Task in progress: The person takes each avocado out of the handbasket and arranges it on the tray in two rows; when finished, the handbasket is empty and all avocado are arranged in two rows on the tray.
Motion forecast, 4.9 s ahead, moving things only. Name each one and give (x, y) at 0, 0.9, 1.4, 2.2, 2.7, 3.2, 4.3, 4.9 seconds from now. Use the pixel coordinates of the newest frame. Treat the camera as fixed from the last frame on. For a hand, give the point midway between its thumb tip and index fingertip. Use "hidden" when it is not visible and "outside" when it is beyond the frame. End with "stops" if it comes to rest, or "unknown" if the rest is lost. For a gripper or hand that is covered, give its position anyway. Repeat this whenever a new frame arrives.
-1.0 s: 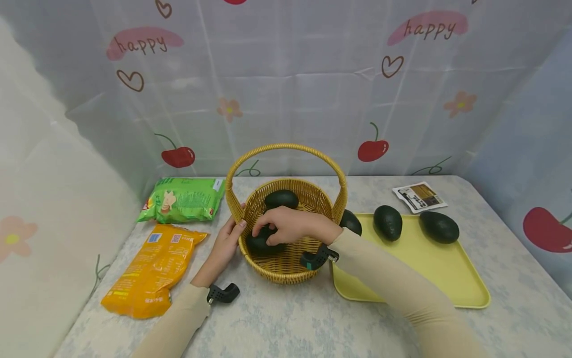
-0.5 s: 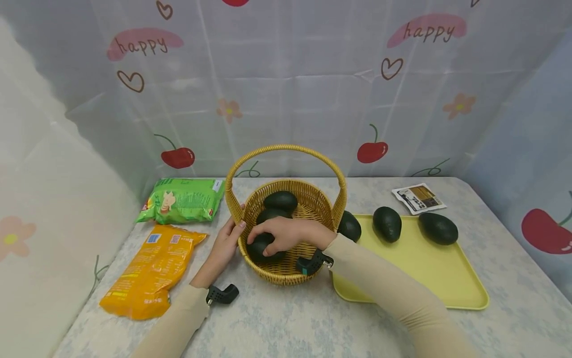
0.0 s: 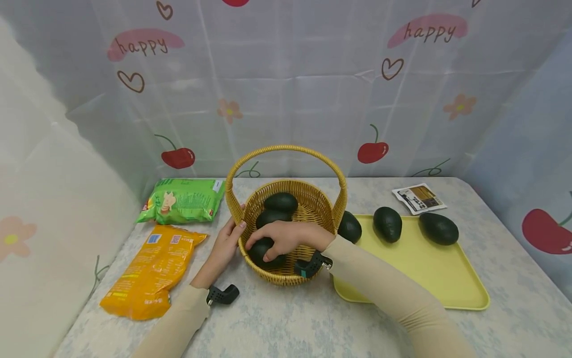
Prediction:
dark green avocado: (267, 253) (275, 253) (295, 243) (339, 241) (355, 248) (360, 257) (351, 268) (349, 269)
right hand: (257, 254) (265, 253) (286, 241) (331, 237) (348, 241) (355, 250) (350, 260) (348, 262)

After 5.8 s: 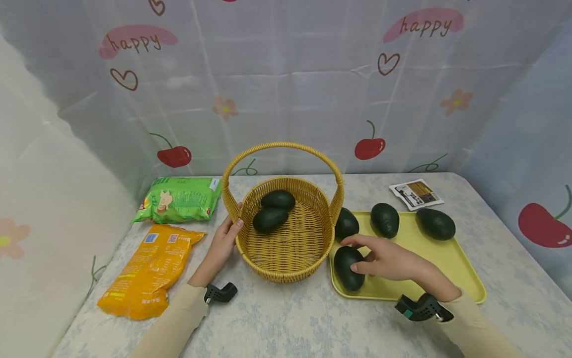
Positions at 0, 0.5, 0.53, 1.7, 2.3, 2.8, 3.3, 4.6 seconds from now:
right hand: (347, 257) (353, 252) (353, 251) (322, 232) (274, 223) (264, 227) (264, 231) (260, 231)

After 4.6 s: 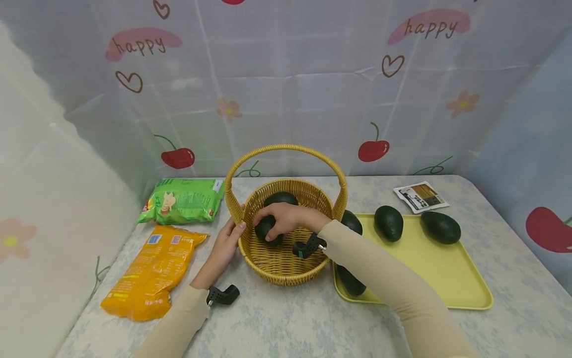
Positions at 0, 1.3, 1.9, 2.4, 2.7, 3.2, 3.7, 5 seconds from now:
dark green avocado: (268, 230) (307, 230) (339, 241) (374, 247) (388, 249) (402, 262) (403, 269) (404, 271)
right hand: (263, 233) (299, 233) (332, 242) (367, 247) (385, 248) (401, 260) (399, 267) (398, 269)

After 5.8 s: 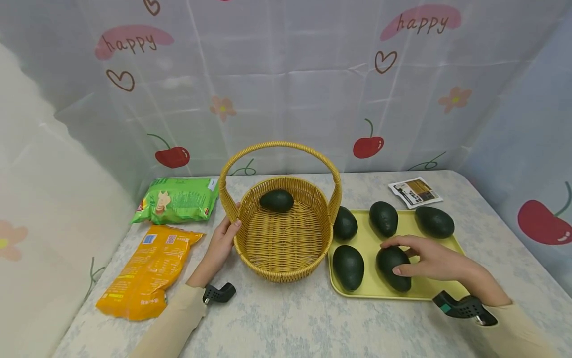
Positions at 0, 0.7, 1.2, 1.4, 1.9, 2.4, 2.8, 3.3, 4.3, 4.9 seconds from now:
dark green avocado: (276, 201) (276, 201) (276, 201) (276, 201) (276, 201) (276, 201) (276, 201) (271, 201) (271, 202) (275, 215)
right hand: (389, 258) (391, 258) (394, 255) (396, 253) (389, 237) (340, 234) (291, 225) (264, 207) (268, 204) (266, 215)

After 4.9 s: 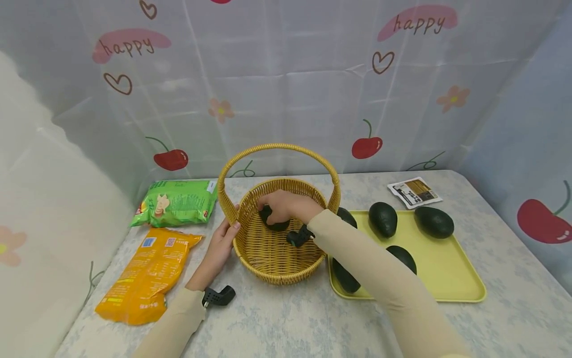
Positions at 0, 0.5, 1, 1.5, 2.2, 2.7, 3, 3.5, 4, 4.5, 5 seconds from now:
dark green avocado: (274, 217) (275, 225) (274, 225) (276, 227) (292, 236) (319, 241) (344, 238) (402, 238) (447, 256) (457, 267) (463, 270)
right hand: (265, 216) (263, 224) (265, 227) (266, 230) (283, 240) (312, 246) (337, 244) (395, 238) (438, 252) (446, 267) (452, 268)

